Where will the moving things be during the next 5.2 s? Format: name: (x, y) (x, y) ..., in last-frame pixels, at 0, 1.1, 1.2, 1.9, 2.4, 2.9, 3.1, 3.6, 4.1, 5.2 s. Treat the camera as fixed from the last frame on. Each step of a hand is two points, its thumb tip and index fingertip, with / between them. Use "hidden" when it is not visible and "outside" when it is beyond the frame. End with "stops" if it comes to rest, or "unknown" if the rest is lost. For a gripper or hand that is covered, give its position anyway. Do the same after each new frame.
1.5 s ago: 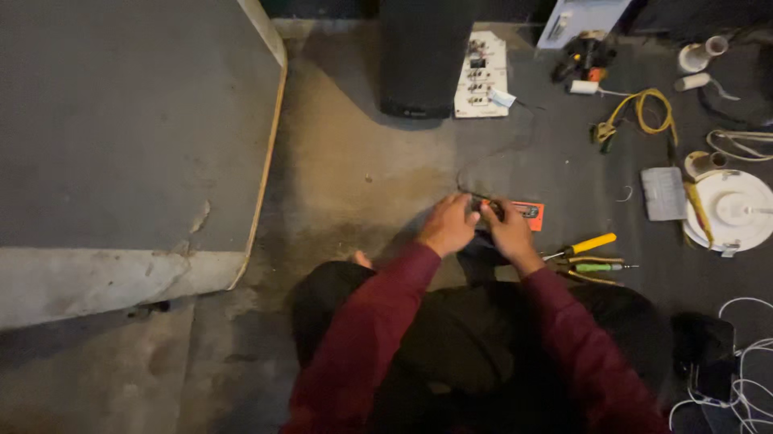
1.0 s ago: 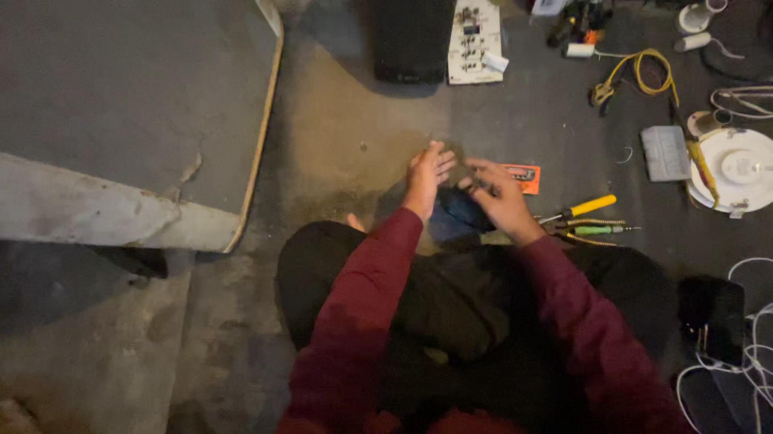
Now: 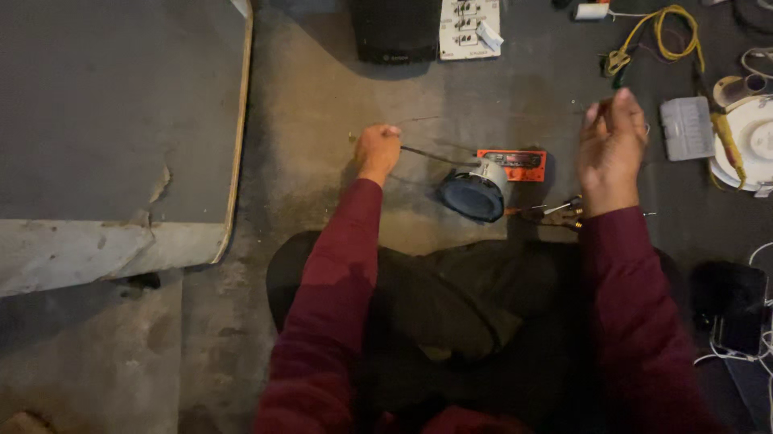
round speaker driver with wires: (475, 192) (475, 141) (475, 141) (475, 141) (475, 141) (475, 141) (475, 141) (477, 152) (472, 165) (466, 168)
left hand: (392, 130)/(395, 131) (465, 163)/(465, 136) (474, 173)/(474, 152) (466, 159)/(467, 151) (459, 155)/(458, 153) (459, 161)/(459, 158) (459, 161)/(458, 158) (440, 165)/(424, 157) (447, 178)/(432, 173) (450, 187)/(442, 167)
right hand: (621, 98)/(621, 102) (506, 142)/(493, 126) (501, 144)/(488, 127) (493, 154)/(493, 141) (514, 143)/(510, 136) (497, 152)/(490, 143) (493, 152)/(491, 143) (488, 168)/(509, 153) (489, 179)/(507, 154) (482, 177)/(485, 154)

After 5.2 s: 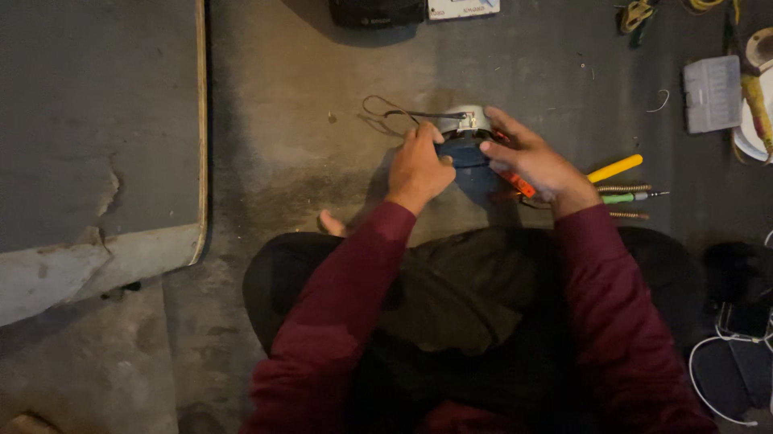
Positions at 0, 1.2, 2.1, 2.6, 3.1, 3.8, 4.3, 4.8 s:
round speaker driver with wires: (466, 136) (470, 125) (476, 126) (479, 119) (472, 115) (469, 133) (470, 106) (467, 120)
left hand: (448, 160)/(439, 137) (447, 154)/(449, 140) (458, 129)/(457, 115) (458, 124)/(455, 113) (454, 122)/(452, 114) (448, 112)/(451, 110) (450, 112)/(450, 109) (446, 104)/(444, 106)
right hand: (485, 149)/(490, 118) (486, 150)/(500, 143) (484, 158)/(498, 143) (479, 155)/(501, 140) (477, 147)/(489, 132) (473, 169)/(483, 154) (483, 128)/(496, 98) (484, 127)/(496, 124)

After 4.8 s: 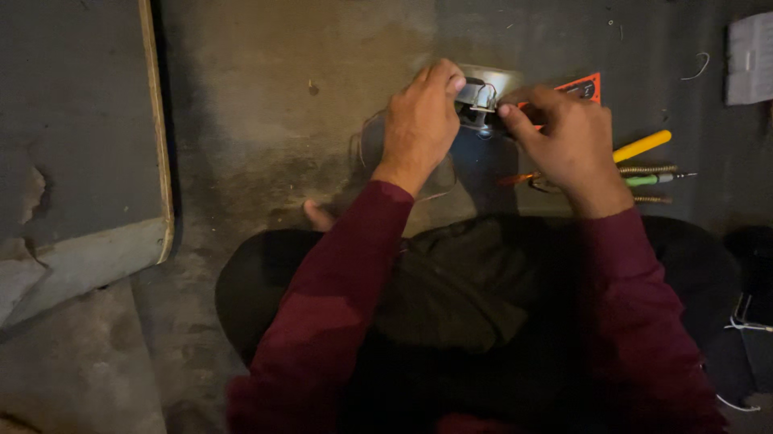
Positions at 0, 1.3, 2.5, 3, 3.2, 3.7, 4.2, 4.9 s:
round speaker driver with wires: (482, 99) (483, 107) (486, 95) (493, 89) (489, 88) (495, 86) (500, 82) (506, 81)
left hand: (458, 78)/(454, 80) (473, 84)/(459, 89) (471, 77)/(459, 77) (478, 79)/(465, 76) (481, 88)/(467, 73) (485, 94)/(473, 71) (488, 87)/(479, 64) (488, 113)/(496, 56)
right hand: (503, 109)/(517, 104) (501, 108)/(501, 103) (505, 104)/(511, 81) (506, 101)/(513, 70) (503, 101)/(511, 72) (509, 95)/(516, 67) (513, 91)/(519, 55) (528, 72)/(535, 43)

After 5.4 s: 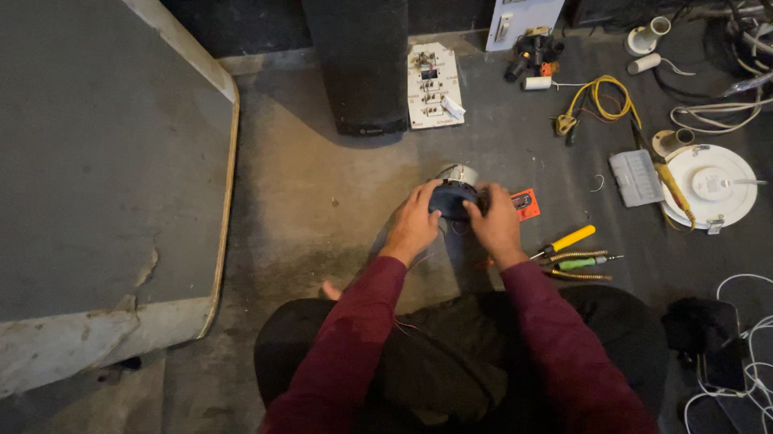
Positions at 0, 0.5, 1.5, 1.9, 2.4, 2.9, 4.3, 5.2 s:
round speaker driver with wires: (454, 195) (451, 221) (449, 214) stops
left hand: (437, 212)/(437, 181) (437, 213)/(428, 188) (440, 217)/(420, 192) (438, 215)/(417, 191) (439, 221)/(417, 185) (435, 233)/(429, 198) (447, 245)/(448, 216) (437, 242)/(427, 198)
right hand: (465, 201)/(479, 185) (468, 199)/(479, 197) (453, 216)/(479, 198) (451, 214)/(478, 196) (448, 216)/(477, 196) (480, 210)/(490, 190) (459, 244)/(454, 204) (456, 240)/(448, 216)

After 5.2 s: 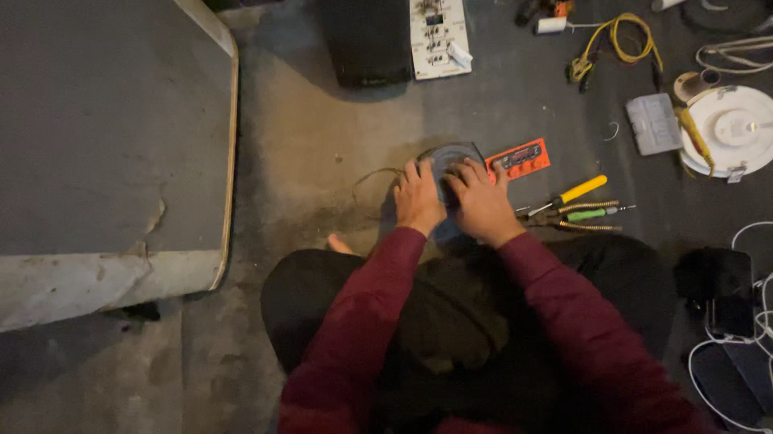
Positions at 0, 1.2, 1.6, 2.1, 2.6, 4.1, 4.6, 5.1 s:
round speaker driver with wires: (449, 172) (449, 163) (455, 162) (456, 161) (455, 164) (445, 156) stops
left hand: (438, 206)/(428, 160) (445, 160)/(442, 149) (450, 171)/(432, 136) (455, 190)/(424, 137) (448, 192)/(428, 143) (436, 158)/(421, 149) (433, 177)/(422, 146) (429, 180)/(423, 148)
right hand: (458, 202)/(450, 178) (459, 167)/(467, 154) (467, 163)/(480, 147) (480, 162)/(484, 138) (467, 189)/(477, 137) (445, 192)/(459, 139) (447, 186)/(469, 134) (447, 189)/(471, 134)

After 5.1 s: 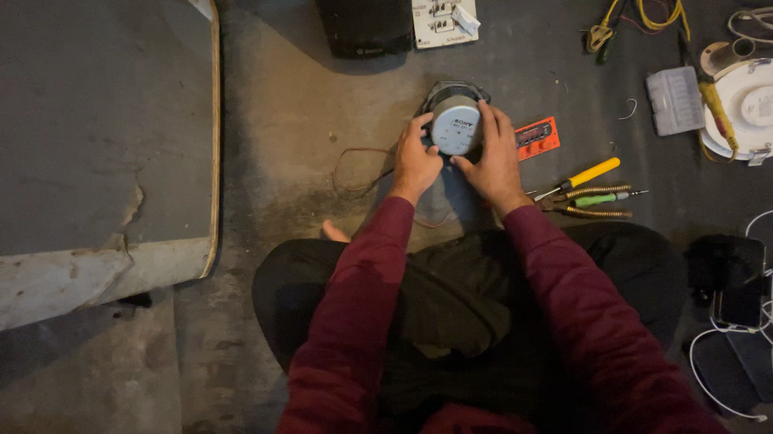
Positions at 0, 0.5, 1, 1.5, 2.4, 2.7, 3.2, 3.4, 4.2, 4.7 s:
round speaker driver with wires: (457, 122) (458, 122) (458, 122) (459, 123) (454, 140) (453, 139) (452, 136) (451, 136) (442, 146) (442, 146)
left hand: (434, 149)/(429, 114) (441, 148)/(429, 112) (439, 149)/(428, 113) (436, 150)/(436, 115) (434, 149)/(425, 126) (433, 149)/(423, 125) (428, 150)/(419, 144) (434, 168)/(428, 164) (423, 215)/(426, 207) (436, 191)/(437, 186)
right hand: (454, 162)/(483, 100) (456, 163)/(485, 99) (459, 161)/(486, 100) (476, 158)/(489, 99) (472, 164)/(479, 114) (465, 168)/(479, 113) (463, 172)/(477, 117) (464, 170)/(479, 123) (440, 207)/(444, 200) (454, 181)/(459, 174)

